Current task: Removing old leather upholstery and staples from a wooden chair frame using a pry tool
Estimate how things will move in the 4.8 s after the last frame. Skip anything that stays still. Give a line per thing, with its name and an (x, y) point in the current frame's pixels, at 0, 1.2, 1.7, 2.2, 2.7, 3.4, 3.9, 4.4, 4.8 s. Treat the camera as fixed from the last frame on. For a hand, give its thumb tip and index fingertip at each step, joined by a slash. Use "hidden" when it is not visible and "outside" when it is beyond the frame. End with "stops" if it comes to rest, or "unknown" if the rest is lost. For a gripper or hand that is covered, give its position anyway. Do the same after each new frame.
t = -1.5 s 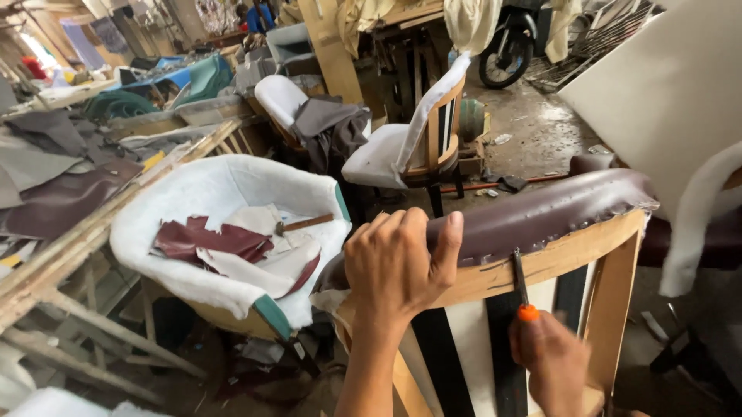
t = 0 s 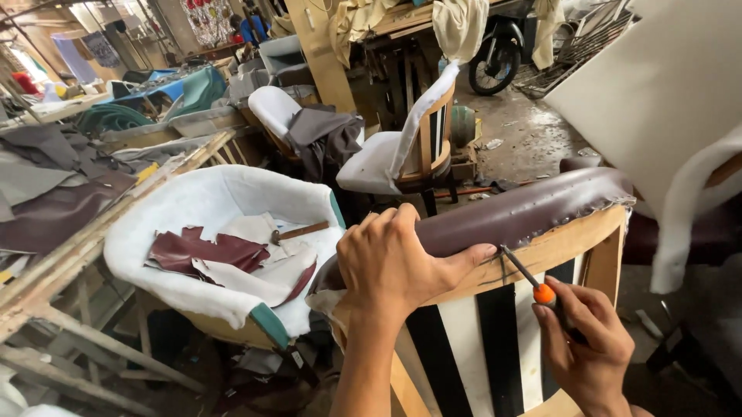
pry tool with orange and gray handle: (544, 294) (543, 296) (529, 307) (533, 317) (525, 306) (532, 294) (540, 303) (541, 299) (536, 317)
wooden chair frame with black webbing: (493, 319) (491, 314) (482, 312) (485, 313) (495, 313) (501, 315) (503, 319) (503, 321) (505, 345)
dark maroon leather backrest cover: (493, 222) (490, 220) (484, 218) (487, 218) (497, 218) (504, 219) (505, 223) (504, 224) (504, 249)
left hand: (490, 248)/(411, 242) (485, 253)/(446, 223) (481, 250)/(441, 222) (480, 249)/(440, 221) (483, 251)/(443, 220) (482, 253)/(446, 212) (517, 267)/(443, 227) (518, 269)/(442, 221) (548, 311)/(523, 312)
right hand: (541, 305)/(554, 283) (535, 298)/(556, 288) (534, 315)/(519, 305) (555, 305)/(512, 316) (533, 316)/(519, 302) (541, 296)/(519, 299) (549, 304)/(524, 301) (548, 299)/(529, 307) (539, 324)/(541, 329)

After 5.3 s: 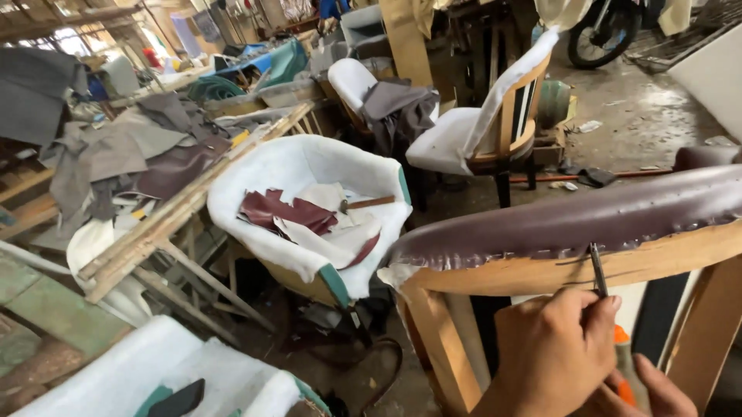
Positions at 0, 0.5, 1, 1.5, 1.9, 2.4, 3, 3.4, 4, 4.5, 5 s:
pry tool with orange and gray handle: (616, 335) (606, 311) (599, 341) (586, 346) (592, 345) (587, 346) (581, 344) (561, 312) (580, 334) (562, 314) (550, 308)
wooden chair frame with black webbing: (568, 324) (568, 324) (552, 314) (548, 318) (546, 320) (544, 320) (530, 315) (525, 310) (521, 313) (528, 307) (559, 318)
dark maroon leather backrest cover: (574, 228) (574, 228) (567, 217) (567, 221) (565, 219) (554, 219) (544, 215) (536, 209) (539, 213) (538, 205) (566, 216)
left hand: (611, 299)/(594, 313) (502, 223)/(470, 187) (520, 229)/(465, 232) (497, 210)/(477, 240) (480, 207)/(480, 232) (476, 204)/(468, 237) (476, 207)/(478, 227) (465, 192)/(470, 215) (475, 203)/(478, 219) (471, 201)/(475, 215) (479, 207)/(482, 216)
right hand: (639, 353)/(623, 392) (598, 311)/(614, 310) (631, 350)/(589, 360) (609, 365)/(568, 357) (620, 356)/(589, 355) (600, 359)/(580, 356) (588, 353)/(585, 337) (564, 326)/(573, 309) (588, 349)/(577, 331) (562, 326)/(566, 314) (544, 317)/(529, 318)

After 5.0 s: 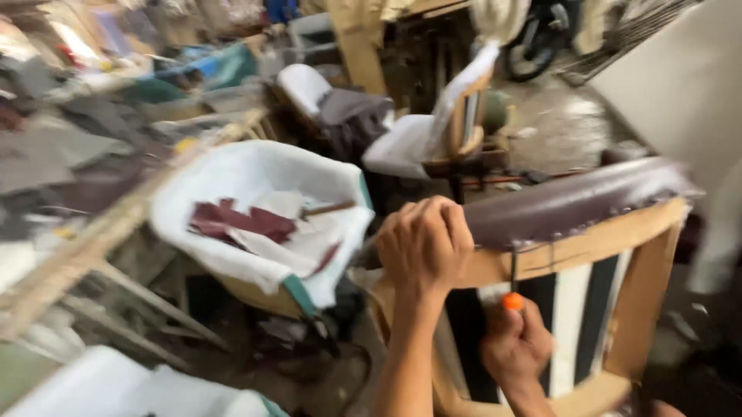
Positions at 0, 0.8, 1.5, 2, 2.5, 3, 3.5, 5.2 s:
pry tool with orange and gray handle: (512, 302) (539, 301) (532, 299) (512, 307) (615, 341) (543, 301) (549, 296) (523, 311)
left hand: (448, 209)/(450, 218) (493, 246)/(454, 213) (480, 254)/(456, 207) (503, 261)/(448, 213) (497, 294)/(459, 201) (488, 247)/(452, 209) (485, 246)/(451, 207) (513, 257)/(465, 208)
right hand: (509, 311)/(494, 314) (536, 311)/(551, 293) (534, 311)/(540, 289) (525, 314)/(495, 324) (625, 329)/(585, 347) (546, 316)/(547, 290) (539, 304)/(559, 292) (535, 335)/(528, 308)

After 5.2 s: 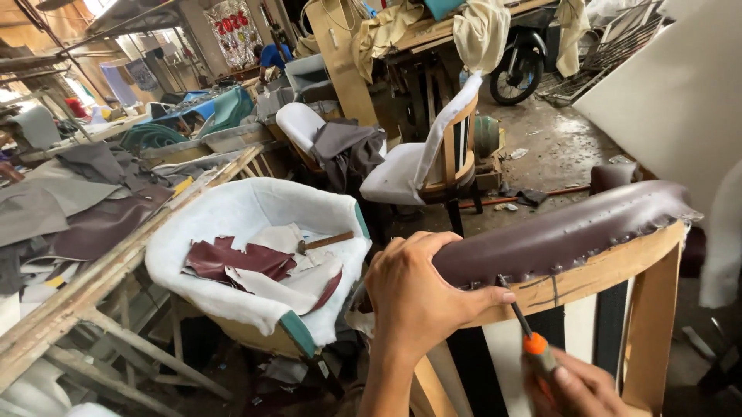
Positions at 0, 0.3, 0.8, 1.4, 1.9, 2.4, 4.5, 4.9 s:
pry tool with orange and gray handle: (534, 344) (537, 334) (528, 363) (532, 360) (525, 356) (496, 333) (537, 364) (506, 367)
wooden chair frame with black webbing: (539, 342) (537, 344) (527, 350) (507, 354) (513, 356) (517, 357) (504, 348) (510, 359)
dark maroon leather backrest cover: (536, 243) (533, 246) (526, 251) (509, 249) (514, 248) (512, 254) (502, 250) (505, 256)
left hand: (515, 294)/(461, 243) (503, 306)/(460, 238) (418, 240)/(402, 287) (404, 243)/(412, 282) (402, 248)/(408, 283) (407, 247)/(416, 280) (416, 278)/(414, 263) (400, 272)/(403, 276)
right hand: (549, 371)/(539, 341) (537, 358)/(550, 333) (540, 388)/(518, 364) (544, 382)/(525, 368) (521, 360)/(502, 374) (507, 347)/(490, 352) (546, 373)/(523, 353) (511, 377)/(496, 346)

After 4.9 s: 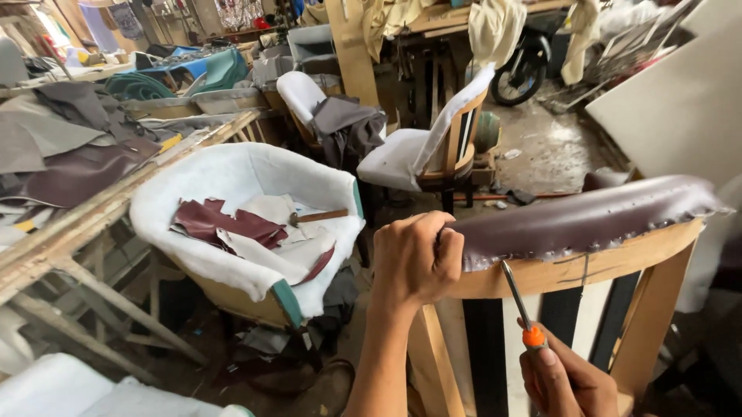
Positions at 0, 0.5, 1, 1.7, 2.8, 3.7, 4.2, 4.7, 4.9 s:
pry tool with orange and gray handle: (533, 337) (510, 324) (518, 331) (504, 305) (552, 319) (545, 322) (515, 319) (741, 321) outside
wooden chair frame with black webbing: (554, 324) (531, 321) (534, 336) (542, 316) (557, 336) (557, 334) (566, 325) (592, 332) (616, 331)
dark maroon leather backrest cover: (559, 226) (539, 215) (547, 228) (547, 212) (564, 227) (567, 229) (576, 226) (603, 225) (612, 226)
left hand: (447, 235)/(444, 240) (440, 231)/(445, 238) (436, 237)/(441, 244) (435, 221)/(442, 225) (491, 260)/(463, 234) (487, 262)/(463, 227) (496, 273)/(473, 212) (518, 252)/(539, 241) (533, 241)/(540, 235)
right hand: (540, 345)/(522, 318) (518, 331)/(501, 318) (526, 339)/(496, 335) (510, 312)/(504, 351) (555, 332)/(564, 310) (544, 336)/(554, 311) (536, 315)/(499, 338) (686, 313)/(679, 311) (697, 285)/(702, 301)

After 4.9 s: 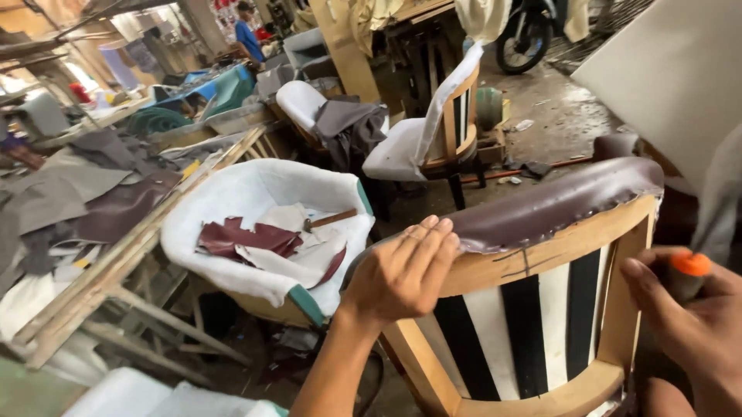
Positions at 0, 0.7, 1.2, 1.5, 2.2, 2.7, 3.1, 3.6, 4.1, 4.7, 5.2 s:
pry tool with orange and gray handle: (691, 265) (582, 224) (573, 121) (555, 91) hidden hidden (594, 302) outside (695, 248) (599, 260) (525, 278)
wooden chair frame with black webbing: (522, 313) (516, 304) (516, 312) (524, 300) (519, 305) (523, 301) (461, 306) (554, 266) (519, 295) (483, 290) (495, 293)
dark maroon leather backrest cover: (516, 220) (502, 213) (498, 178) (496, 157) (471, 186) (493, 167) (368, 190) (549, 170) (540, 171) (492, 169) (473, 165)
left hand: (454, 240)/(455, 236) (478, 243)/(471, 237) (478, 195)/(459, 179) (463, 155)/(453, 179) (393, 222)/(391, 214) (385, 221)/(380, 221) (419, 216)/(412, 199) (532, 163)/(499, 197) (521, 168)/(472, 188) (491, 188)/(440, 187) (409, 186)/(419, 193)
right hand: (629, 259)/(636, 273) (576, 212)/(559, 190) (553, 156)/(599, 166) (545, 129)/(578, 135) (478, 193)/(505, 188) (710, 129)/(712, 149) (589, 311)/(595, 320) outside (683, 243)/(659, 229) (602, 273)/(616, 244) (491, 264)/(494, 254)

